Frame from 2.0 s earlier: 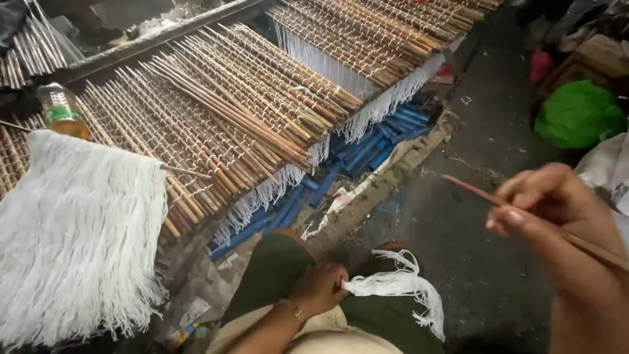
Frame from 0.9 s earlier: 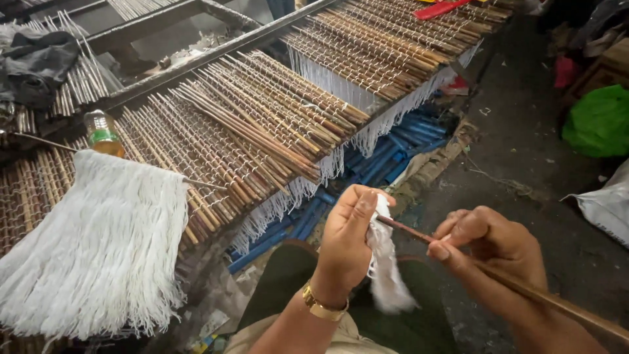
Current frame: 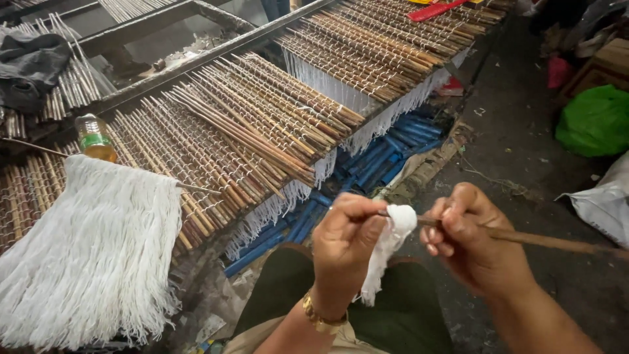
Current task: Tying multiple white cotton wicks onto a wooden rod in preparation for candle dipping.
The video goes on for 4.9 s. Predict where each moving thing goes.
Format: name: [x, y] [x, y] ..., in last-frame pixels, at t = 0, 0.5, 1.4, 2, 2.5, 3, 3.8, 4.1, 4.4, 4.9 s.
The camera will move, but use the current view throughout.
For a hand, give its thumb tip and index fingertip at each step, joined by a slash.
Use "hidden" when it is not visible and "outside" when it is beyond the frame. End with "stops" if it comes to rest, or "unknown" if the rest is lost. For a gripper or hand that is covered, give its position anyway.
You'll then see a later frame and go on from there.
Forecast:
long pointed wooden rod: [570, 245] [478, 183] [438, 196] [381, 194] [376, 184] [382, 197] [399, 193] [413, 195] [416, 191] [408, 194]
small bundle of white cotton wicks: [386, 246] [260, 227] [436, 243] [429, 243] [424, 250] [422, 239] [409, 245] [443, 236] [435, 241] [444, 251]
left hand: [382, 219]/[384, 208] [161, 203]/[187, 184] [342, 182]/[362, 163] [416, 212]/[415, 191] [378, 202]/[390, 199] [408, 215]/[424, 207] [390, 205]/[401, 205] [382, 205]/[388, 205] [396, 208]/[397, 200] [393, 205]/[408, 207]
right hand: [447, 218]/[450, 224] [516, 227]/[530, 223] [475, 213]/[457, 192] [449, 211]/[438, 206] [450, 206]/[441, 207] [461, 212]/[441, 203] [448, 214]/[451, 211] [457, 212]/[462, 211] [462, 209]/[466, 208] [447, 208]/[461, 219]

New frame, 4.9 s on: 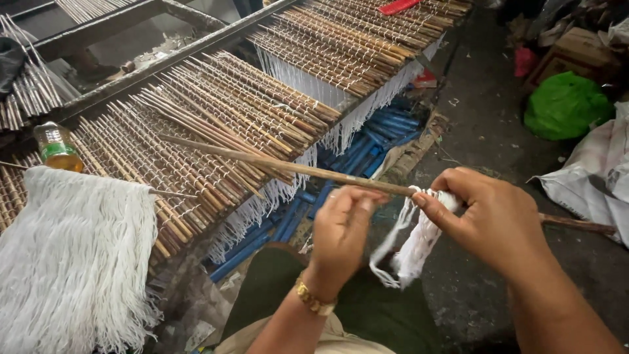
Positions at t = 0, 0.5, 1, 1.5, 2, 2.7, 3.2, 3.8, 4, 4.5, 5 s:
long pointed wooden rod: [383, 186] [370, 189] [370, 187] [382, 192] [389, 182] [380, 192] [383, 197] [380, 184] [368, 188] [374, 186] [372, 183]
small bundle of white cotton wicks: [420, 239] [408, 226] [405, 244] [406, 233] [410, 240] [409, 244] [409, 248] [402, 249] [408, 237] [413, 231] [407, 234]
left hand: [368, 198]/[383, 199] [398, 215]/[398, 200] [377, 200]/[388, 194] [385, 204]/[397, 202] [374, 195]/[386, 203] [387, 204]/[389, 212] [404, 212]/[406, 210] [365, 193]/[373, 198] [405, 217]/[407, 211] [406, 213]/[411, 211] [402, 212]/[406, 210]
right hand: [420, 198]/[435, 207] [419, 191]/[428, 212] [413, 196]/[425, 208] [408, 204]/[423, 204] [417, 198]/[433, 201] [413, 204]/[431, 211] [419, 200]/[422, 207] [424, 197]/[426, 201] [427, 191]/[419, 201] stops

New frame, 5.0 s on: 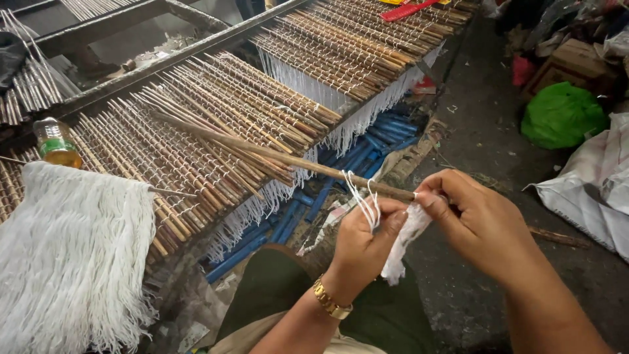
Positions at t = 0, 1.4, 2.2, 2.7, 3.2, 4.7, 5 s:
long pointed wooden rod: [371, 185] [395, 187] [401, 171] [439, 153] [449, 156] [373, 179] [369, 173]
small bundle of white cotton wicks: [406, 236] [417, 232] [413, 213] [448, 219] [477, 223] [417, 236] [407, 234]
left hand: [402, 213]/[406, 212] [361, 192]/[355, 187] [253, 163]/[262, 155] [289, 206]/[300, 230] [337, 202]/[340, 184] [411, 202]/[425, 203] [369, 186]/[389, 192]
right hand: [423, 195]/[421, 198] [432, 197]/[432, 199] [451, 184]/[452, 184] [489, 169]/[494, 173] [502, 172]/[511, 175] [450, 196]/[435, 187] [434, 197]/[443, 193]

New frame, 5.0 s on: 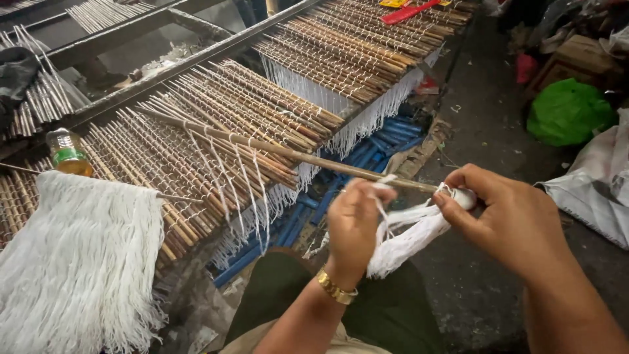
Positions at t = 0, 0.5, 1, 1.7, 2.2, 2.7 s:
long pointed wooden rod: [374, 176] [335, 182] [342, 171] [321, 171] [335, 173] [346, 167]
small bundle of white cotton wicks: [413, 236] [417, 244] [423, 236] [419, 247] [414, 238] [424, 242]
left hand: [374, 189]/[394, 194] [386, 203]/[398, 208] [382, 195]/[400, 196] [412, 211]/[416, 204] [397, 197]/[406, 195] [345, 177]/[356, 182]
right hand: [438, 199]/[447, 195] [425, 206]/[434, 208] [440, 199]/[444, 200] [437, 198]/[439, 203] [452, 210]/[424, 188] [462, 201]/[442, 192]

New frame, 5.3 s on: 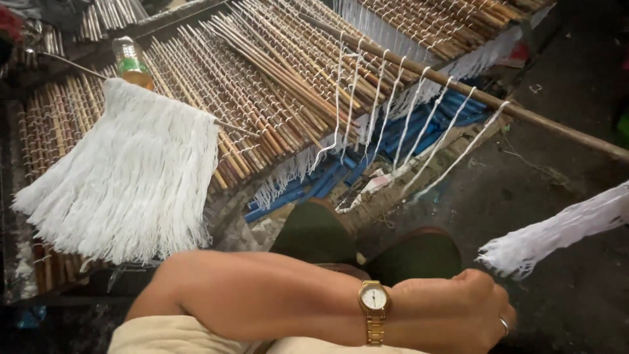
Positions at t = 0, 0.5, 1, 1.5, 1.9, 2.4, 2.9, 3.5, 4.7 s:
long pointed wooden rod: hidden hidden [474, 129] [376, 126] [351, 119] [353, 101] [350, 109] [354, 111] [370, 82]
small bundle of white cotton wicks: hidden hidden [554, 214] [516, 248] [516, 248] [530, 241] [519, 245] [518, 240] [526, 240]
left hand: [491, 321]/[461, 330] [482, 330]/[464, 332] [538, 244]/[525, 214] [522, 182]/[528, 182] [516, 195]/[514, 209] [468, 171]/[485, 182] [536, 198]/[544, 193] [532, 195]/[537, 191] [477, 156]/[493, 182]

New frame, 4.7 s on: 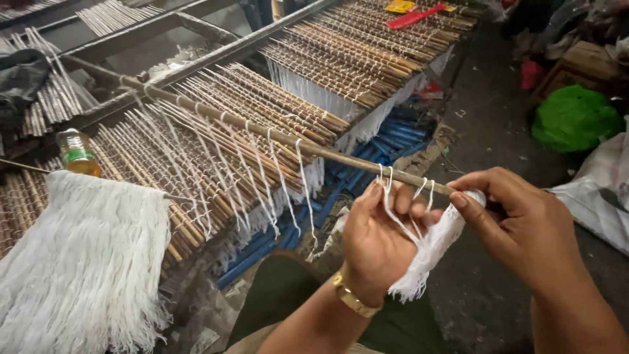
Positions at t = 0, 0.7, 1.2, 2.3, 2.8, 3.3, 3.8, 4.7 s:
long pointed wooden rod: [285, 140] [287, 132] [303, 143] [339, 144] [317, 148] [252, 135] [245, 136] [201, 155]
small bundle of white cotton wicks: [432, 246] [430, 249] [432, 236] [456, 242] [449, 241] [431, 233] [429, 253] [440, 226]
left hand: [376, 185]/[390, 203] [387, 183]/[399, 207] [309, 178]/[327, 169] [406, 195]/[412, 154] [431, 208]/[443, 209] [436, 209]/[434, 190] [440, 216]/[435, 209] [327, 173]/[342, 169]
right hand: [455, 198]/[453, 192] [459, 195]/[455, 191] [458, 190]/[455, 185] [484, 186]/[485, 177] [478, 202]/[467, 188] [466, 196]/[445, 187] [460, 204]/[448, 195] [527, 177]/[517, 167]

